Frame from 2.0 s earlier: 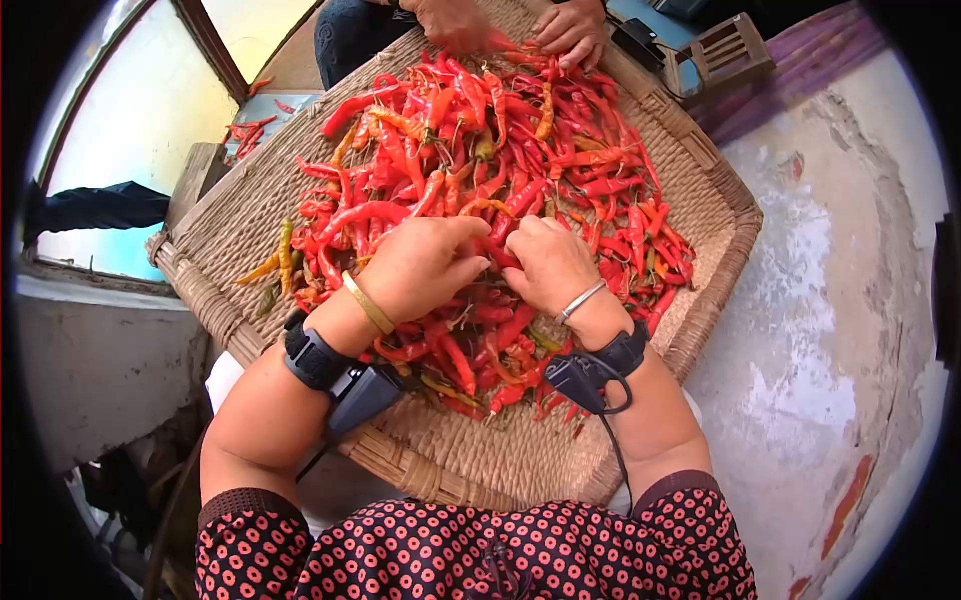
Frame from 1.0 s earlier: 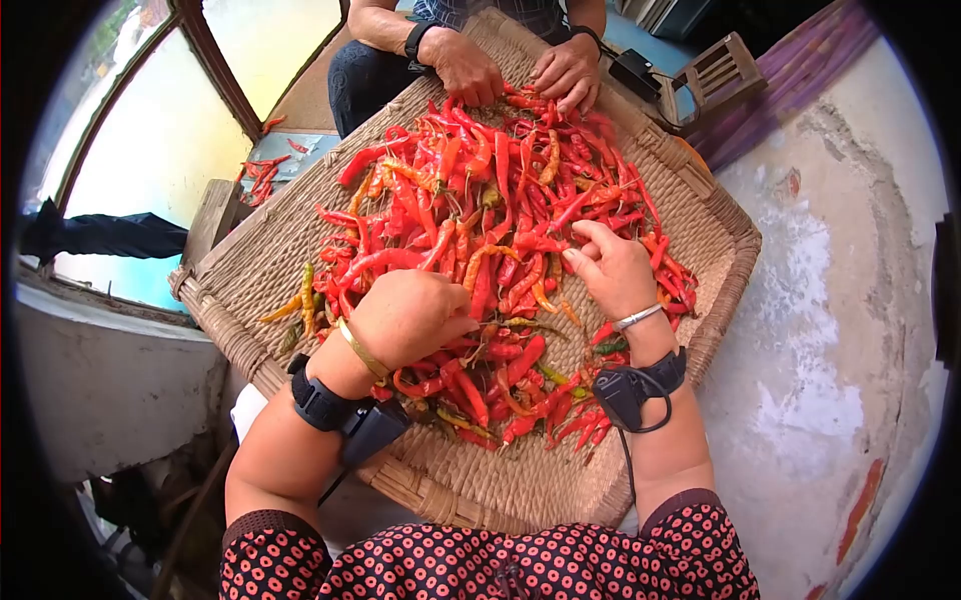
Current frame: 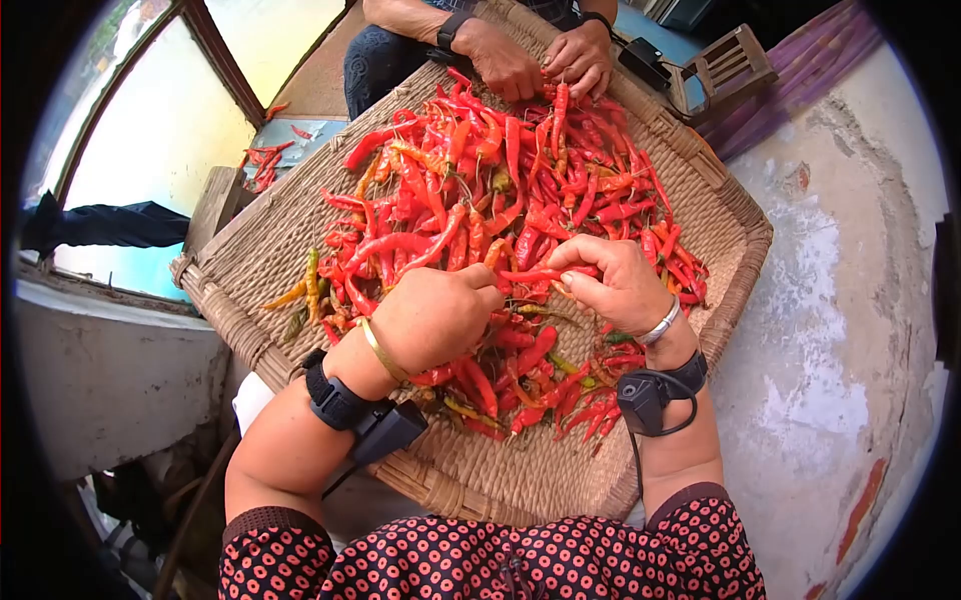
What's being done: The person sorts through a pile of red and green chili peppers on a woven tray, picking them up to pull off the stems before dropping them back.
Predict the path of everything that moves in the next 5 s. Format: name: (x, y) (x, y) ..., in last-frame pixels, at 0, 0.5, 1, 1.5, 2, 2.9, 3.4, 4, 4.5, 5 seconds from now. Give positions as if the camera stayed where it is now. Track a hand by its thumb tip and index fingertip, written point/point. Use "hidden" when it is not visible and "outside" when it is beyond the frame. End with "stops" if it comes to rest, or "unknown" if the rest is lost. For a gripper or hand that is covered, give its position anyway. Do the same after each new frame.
slim red chili pepper: (533, 276) (512, 277) hidden hidden hidden hidden hidden hidden hidden hidden
red chili pepper: hidden hidden hidden hidden hidden (525, 289) (535, 258) hidden hidden hidden
left hand: (483, 319)/(492, 306) (503, 291)/(501, 245) (488, 300)/(488, 273) (448, 258)/(435, 232) (462, 270)/(463, 240) (456, 226)/(467, 202) (496, 275)/(506, 254) (460, 264)/(454, 219) (473, 280)/(477, 257) (474, 301)/(479, 289)
right hand: (572, 277)/(556, 266) (518, 303)/(508, 264) (596, 229)/(585, 224) (549, 257)/(541, 234) (492, 322)/(486, 288) (564, 274)/(556, 269) (550, 270)/(535, 233) (582, 233)/(585, 194) (541, 266)/(549, 244) (552, 259)/(554, 267)

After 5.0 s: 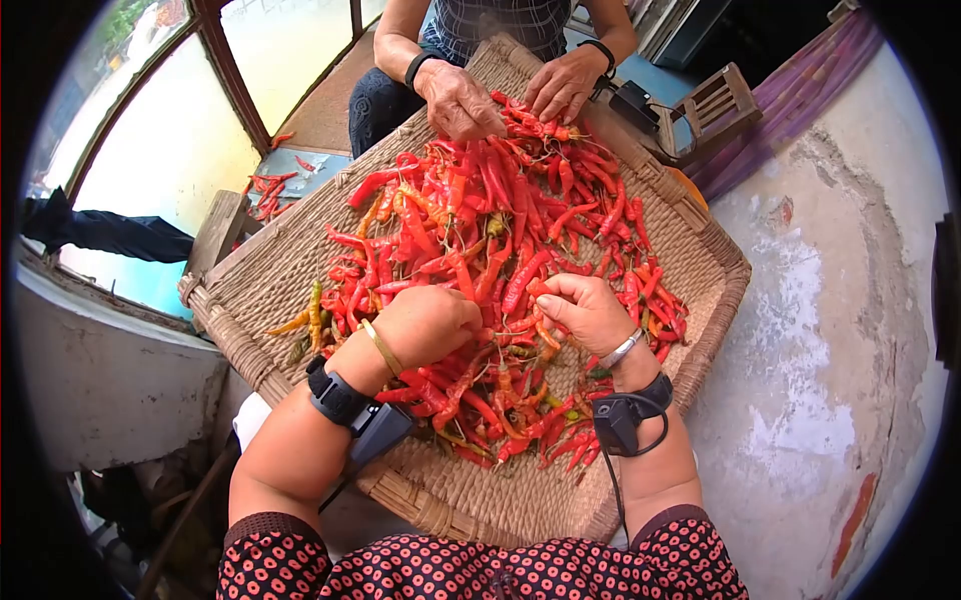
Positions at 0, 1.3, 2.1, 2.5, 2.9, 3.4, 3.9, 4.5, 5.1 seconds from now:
orange-red chili pepper: hidden (499, 287) (527, 313) (578, 208) stops
long red chili pepper: hidden hidden hidden hidden (521, 334) (549, 262) hidden hidden hidden
left hand: (466, 337)/(471, 326) (483, 298)/(483, 285) (470, 327)/(480, 317) (468, 336)/(481, 329) (503, 373)/(507, 366) (483, 359)/(486, 349) (487, 329)/(501, 313) (472, 309)/(489, 297) (495, 317)/(491, 304)
right hand: (537, 300)/(540, 307) (500, 312)/(494, 304) (553, 342)/(555, 342) (574, 269)/(582, 247) (508, 304)/(494, 307) (590, 255)/(574, 245) (506, 311)/(492, 279) (522, 296)/(511, 290) (572, 275)/(552, 259)

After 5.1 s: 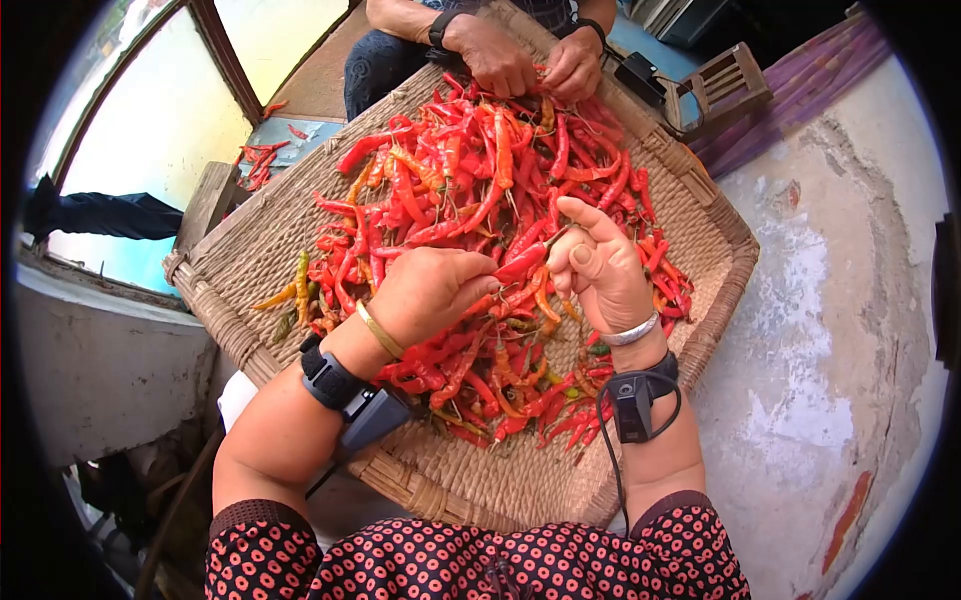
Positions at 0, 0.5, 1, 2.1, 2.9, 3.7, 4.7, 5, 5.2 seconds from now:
long red chili pepper: hidden hidden hidden (577, 203) (575, 225) hidden hidden hidden hidden
long red chili pepper: hidden hidden hidden hidden hidden hidden (517, 276) (601, 172) hidden
left hand: (494, 288)/(490, 273) (498, 309)/(507, 287) (476, 320)/(466, 299) (445, 252)/(442, 228) (498, 309)/(502, 304) (456, 306)/(453, 286) (488, 303)/(491, 283) (468, 299)/(463, 287) (459, 315)/(455, 305)
right hand: (579, 244)/(558, 226) (523, 267)/(516, 261) (566, 240)/(565, 210) (594, 232)/(606, 206) (511, 268)/(494, 287) (554, 257)/(551, 235) (545, 265)/(535, 256) (636, 205)/(622, 188) (548, 269)/(546, 249)

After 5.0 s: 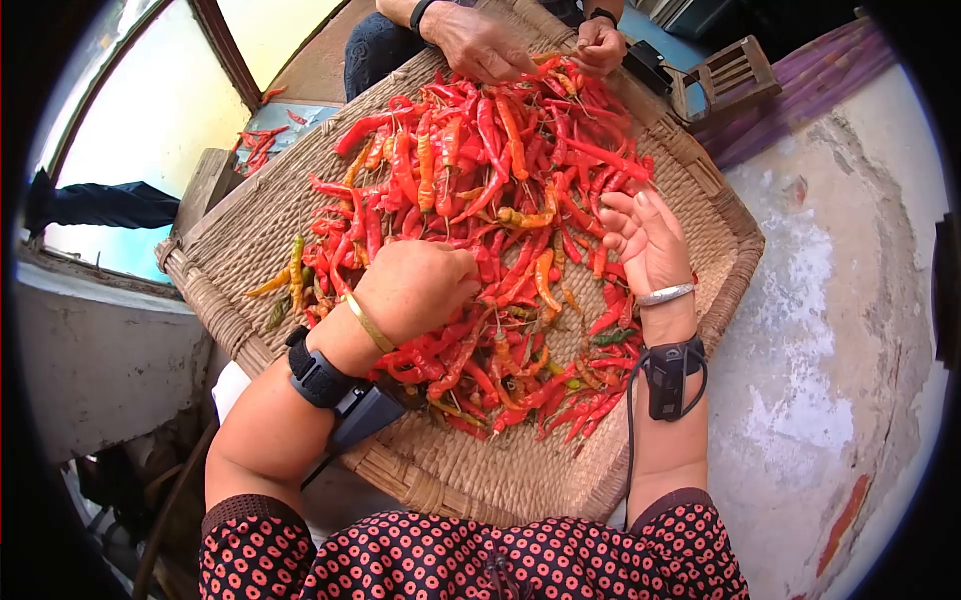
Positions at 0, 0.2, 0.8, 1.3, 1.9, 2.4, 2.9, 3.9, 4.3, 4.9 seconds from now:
small red chili pepper: hidden hidden (534, 275) (527, 254) hidden hidden hidden hidden hidden hidden
thin red chili pepper: hidden hidden hidden hidden hidden hidden hidden (521, 272) (546, 246) hidden
left hand: (468, 286)/(463, 273) (458, 303)/(454, 293) (478, 320)/(502, 288) (491, 337)/(510, 320) (486, 356)/(476, 320) (497, 332)/(492, 304) (503, 330)/(507, 311) (505, 290)/(505, 282) (481, 289)/(491, 266) (473, 286)/(481, 259)
right hand: (645, 193)/(630, 174) (551, 256)/(550, 235) (547, 259)/(550, 252) (516, 274)/(515, 267) (540, 286)/(538, 262) (547, 289)/(549, 286) (553, 286)/(541, 272) (553, 267)/(538, 264) (560, 240)/(554, 219) (515, 283)/(514, 272)

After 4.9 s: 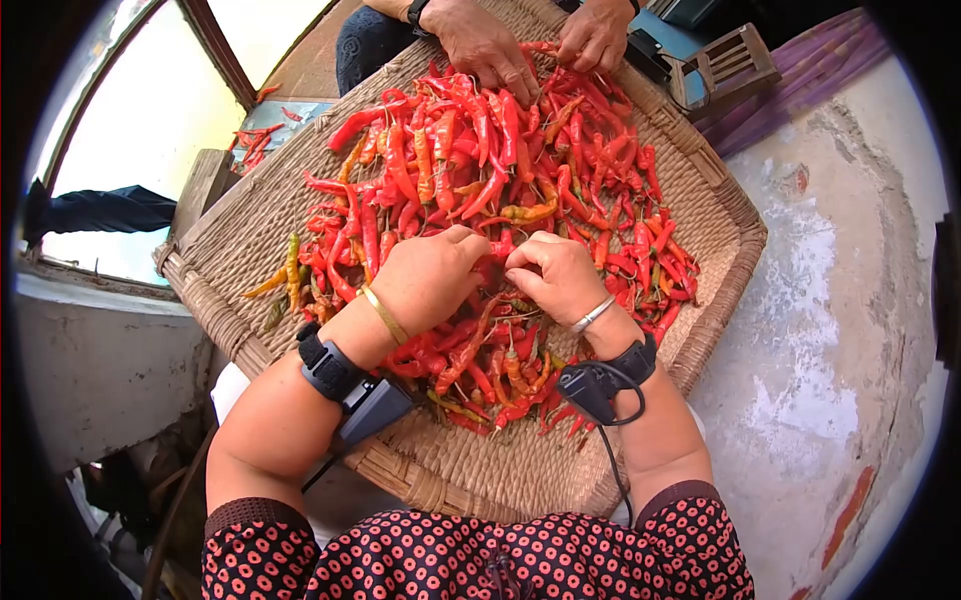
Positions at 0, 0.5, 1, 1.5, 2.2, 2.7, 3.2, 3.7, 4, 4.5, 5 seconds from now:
curved red chili pepper: (497, 255) (563, 212) hidden hidden hidden hidden hidden hidden hidden hidden hidden
red chili pepper: hidden hidden hidden hidden (567, 312) (562, 312) (560, 176) hidden hidden hidden hidden
orange-red chili pepper: hidden hidden hidden hidden hidden hidden hidden hidden (574, 252) (596, 273) hidden
left hand: (473, 280)/(480, 252) (485, 281)/(485, 267) (443, 216)/(441, 148) (468, 292)/(487, 266) (458, 284)/(479, 249) (525, 341)/(543, 304) (533, 213)/(516, 214) (506, 205)/(514, 195) (553, 248)/(556, 230) (555, 287)/(560, 267) (539, 255)/(553, 238)
right hand: (515, 276)/(514, 264) (588, 229)/(577, 209) (517, 242)/(534, 180) (492, 296)/(492, 226) (581, 305)/(577, 293) (570, 313)/(562, 304) (578, 285)/(562, 275) (594, 282)/(578, 276) (587, 282)/(569, 284) (634, 258)/(618, 266) (643, 250)/(626, 251)

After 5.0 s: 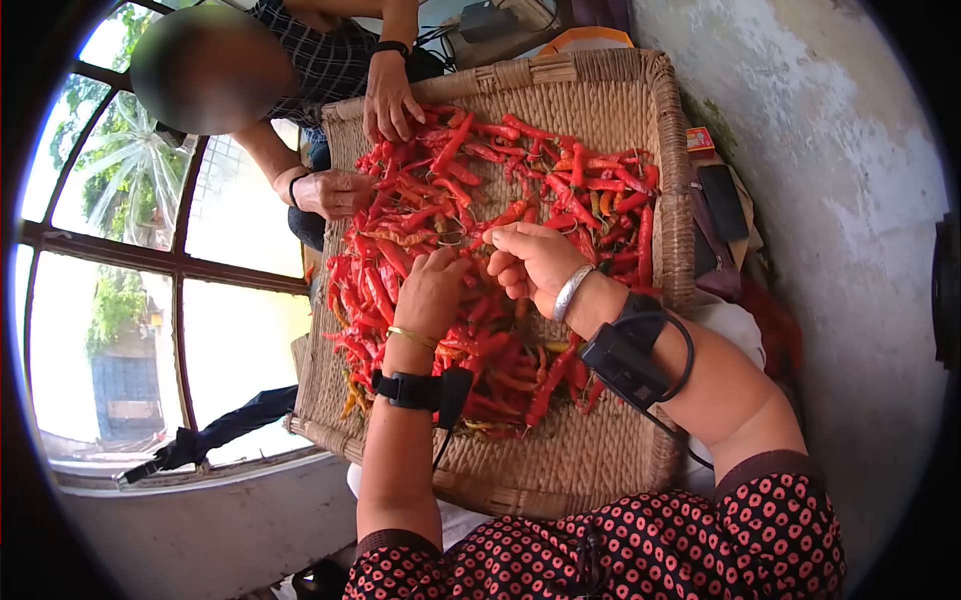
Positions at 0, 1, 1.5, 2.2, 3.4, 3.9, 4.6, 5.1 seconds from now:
long red chili pepper: hidden (459, 287) (397, 202) hidden hidden hidden hidden hidden
left hand: (462, 286)/(466, 265) (448, 306)/(442, 295) (372, 233)/(362, 214) (528, 261)/(522, 251) (430, 259)/(432, 246) (521, 277)/(519, 260) (462, 232)/(450, 221) (447, 237)/(427, 219)
right hand: (496, 231)/(490, 243) (488, 246)/(488, 254) (467, 286)/(471, 297) (507, 200)/(500, 216) (491, 232)/(491, 223) (506, 206)/(496, 206) (507, 207)/(500, 207) (491, 220)/(487, 231)

